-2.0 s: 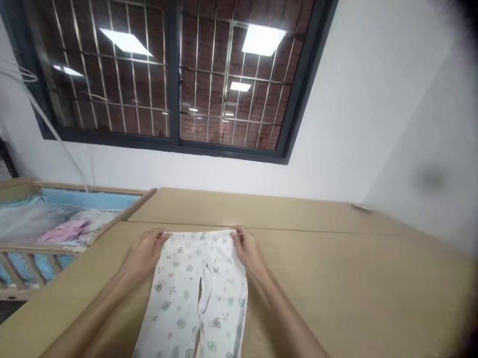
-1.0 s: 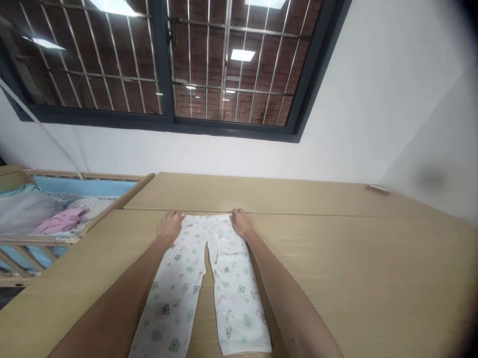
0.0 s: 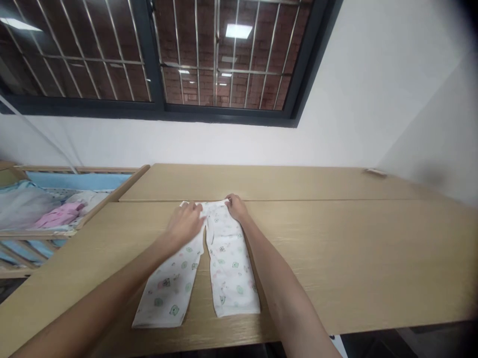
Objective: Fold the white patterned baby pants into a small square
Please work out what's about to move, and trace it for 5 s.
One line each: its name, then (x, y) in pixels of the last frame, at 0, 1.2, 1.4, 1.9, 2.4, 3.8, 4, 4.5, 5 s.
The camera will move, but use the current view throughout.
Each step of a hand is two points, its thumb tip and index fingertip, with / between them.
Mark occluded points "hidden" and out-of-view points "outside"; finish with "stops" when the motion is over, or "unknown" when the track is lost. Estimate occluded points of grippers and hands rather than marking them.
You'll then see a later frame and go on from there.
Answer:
white patterned baby pants: (205, 254) (189, 254) (177, 255) (175, 259) (170, 251) (194, 257) (193, 255) (196, 282) (195, 260)
left hand: (202, 216)/(200, 213) (216, 303)/(215, 326) (173, 310)/(170, 341) (132, 317)/(123, 336) (171, 348)/(172, 323) (181, 326)/(191, 306) (176, 339)/(187, 314) outside/(186, 357) (183, 229)/(188, 224)
right hand: (227, 201)/(226, 198) (220, 193)/(222, 189) (197, 189)/(201, 184) (177, 205)/(177, 199) (114, 340)/(96, 316) (197, 226)/(193, 224) (192, 306)/(188, 294) outside (214, 233)/(211, 232)

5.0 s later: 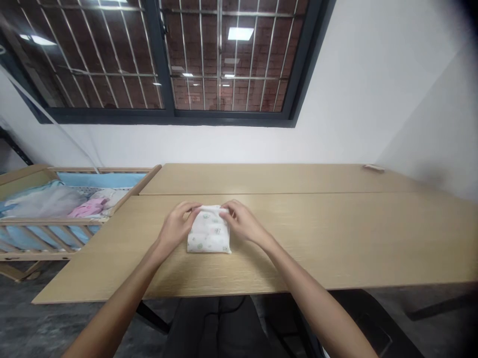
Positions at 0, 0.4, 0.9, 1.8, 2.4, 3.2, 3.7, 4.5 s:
white patterned baby pants: (208, 231) (210, 226) (210, 222) (210, 227) (211, 214) (211, 209) stops
left hand: (198, 208)/(201, 206) (203, 203)/(205, 202) (209, 263)/(210, 253) (196, 247)/(201, 243) (203, 206)/(200, 211) (205, 206)/(202, 198) (212, 215)/(206, 203) (204, 209)/(207, 206)
right hand: (222, 211)/(220, 212) (220, 206)/(219, 205) (188, 252)/(178, 240) (213, 208)/(209, 199) (222, 232)/(214, 220) (221, 203)/(225, 193) (210, 216)/(212, 203) (222, 214)/(218, 201)

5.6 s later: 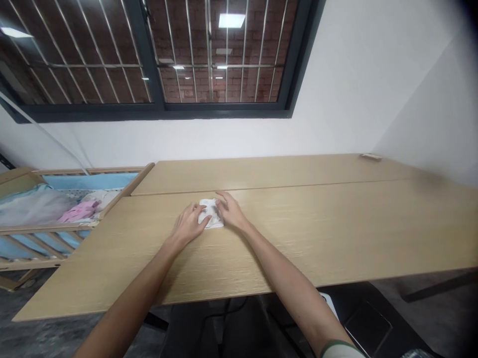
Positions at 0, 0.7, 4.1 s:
white patterned baby pants: (211, 213) (207, 213) (174, 258)
left hand: (209, 215)/(206, 208) (222, 233)/(218, 229) (101, 208)/(109, 199)
right hand: (217, 201)/(214, 192) (209, 208)/(205, 199) (221, 201)/(207, 193)

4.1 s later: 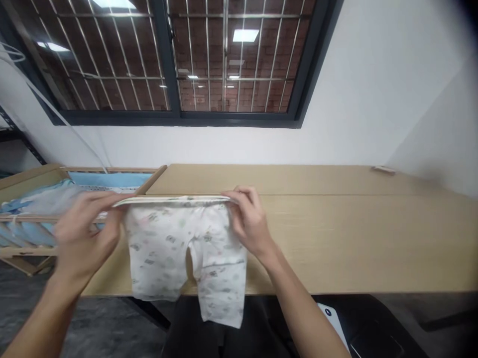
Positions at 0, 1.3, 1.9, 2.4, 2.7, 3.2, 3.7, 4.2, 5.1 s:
white patterned baby pants: (190, 249) (216, 242) (216, 238) (217, 237) (217, 237) (211, 235) (198, 241) stops
left hand: (133, 202)/(138, 195) (210, 211)/(204, 202) (211, 207)/(209, 198) (270, 282)/(258, 282) (261, 276)/(255, 282) (242, 262)/(238, 280) (180, 264)/(170, 286) (170, 275)/(169, 281) (187, 292)/(195, 273)
right hand: (232, 202)/(221, 195) (235, 205)/(232, 200) (238, 197)/(237, 196) (239, 198)/(238, 196) (241, 197)/(240, 195) (229, 188)/(234, 185) (200, 193)/(202, 189) (193, 197)/(192, 194) (185, 227)/(184, 216)

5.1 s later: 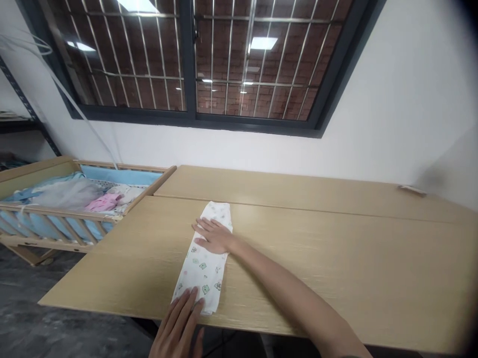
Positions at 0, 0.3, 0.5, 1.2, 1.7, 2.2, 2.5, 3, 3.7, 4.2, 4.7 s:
white patterned baby pants: (206, 257) (208, 256) (210, 256) (229, 262) (232, 263) (242, 255) (235, 240) (231, 241) (230, 242) (235, 232) (232, 238)
left hand: (194, 322)/(204, 300) (195, 322)/(206, 302) (199, 323)/(210, 304) (209, 329)/(235, 315) (197, 334)/(231, 322) (223, 263)/(223, 252) (229, 214)/(227, 211) (222, 218)/(222, 212) (221, 220)/(223, 221) (240, 280)/(235, 257) (237, 287)/(235, 255)
right hand: (195, 239)/(193, 225) (204, 218)/(207, 206) (206, 216)/(208, 204) (234, 259)/(227, 254) (251, 338)/(230, 317) (258, 265)/(252, 260) (245, 216)/(245, 218) (242, 219)/(241, 216) (245, 220)/(242, 216) (229, 244)/(219, 228) (225, 233)/(217, 220)

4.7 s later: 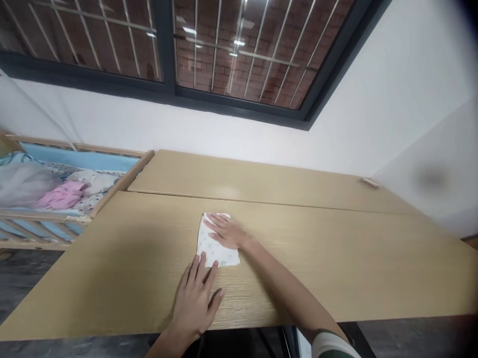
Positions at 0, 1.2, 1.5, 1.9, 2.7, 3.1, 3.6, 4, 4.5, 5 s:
white patterned baby pants: (217, 243) (219, 236) (219, 232) (218, 226) (218, 220) (214, 223) (216, 222) (218, 218) (218, 228) (214, 228)
left hand: (220, 290)/(219, 262) (203, 245)/(202, 246) (207, 243)/(203, 232) (210, 228)/(206, 229) (222, 232)/(219, 212) (212, 231)/(204, 212) (216, 239)/(215, 221) (208, 223)/(210, 219) (210, 232)/(208, 222) (231, 258)/(226, 245)
right hand: (209, 236)/(201, 223) (238, 275)/(222, 241) (231, 235)/(225, 232) (231, 222)/(232, 221) (214, 230)/(212, 213) (222, 228)/(224, 213) (224, 239)/(221, 217) (228, 218)/(226, 207) (217, 210)/(216, 203) (214, 231)/(206, 217)

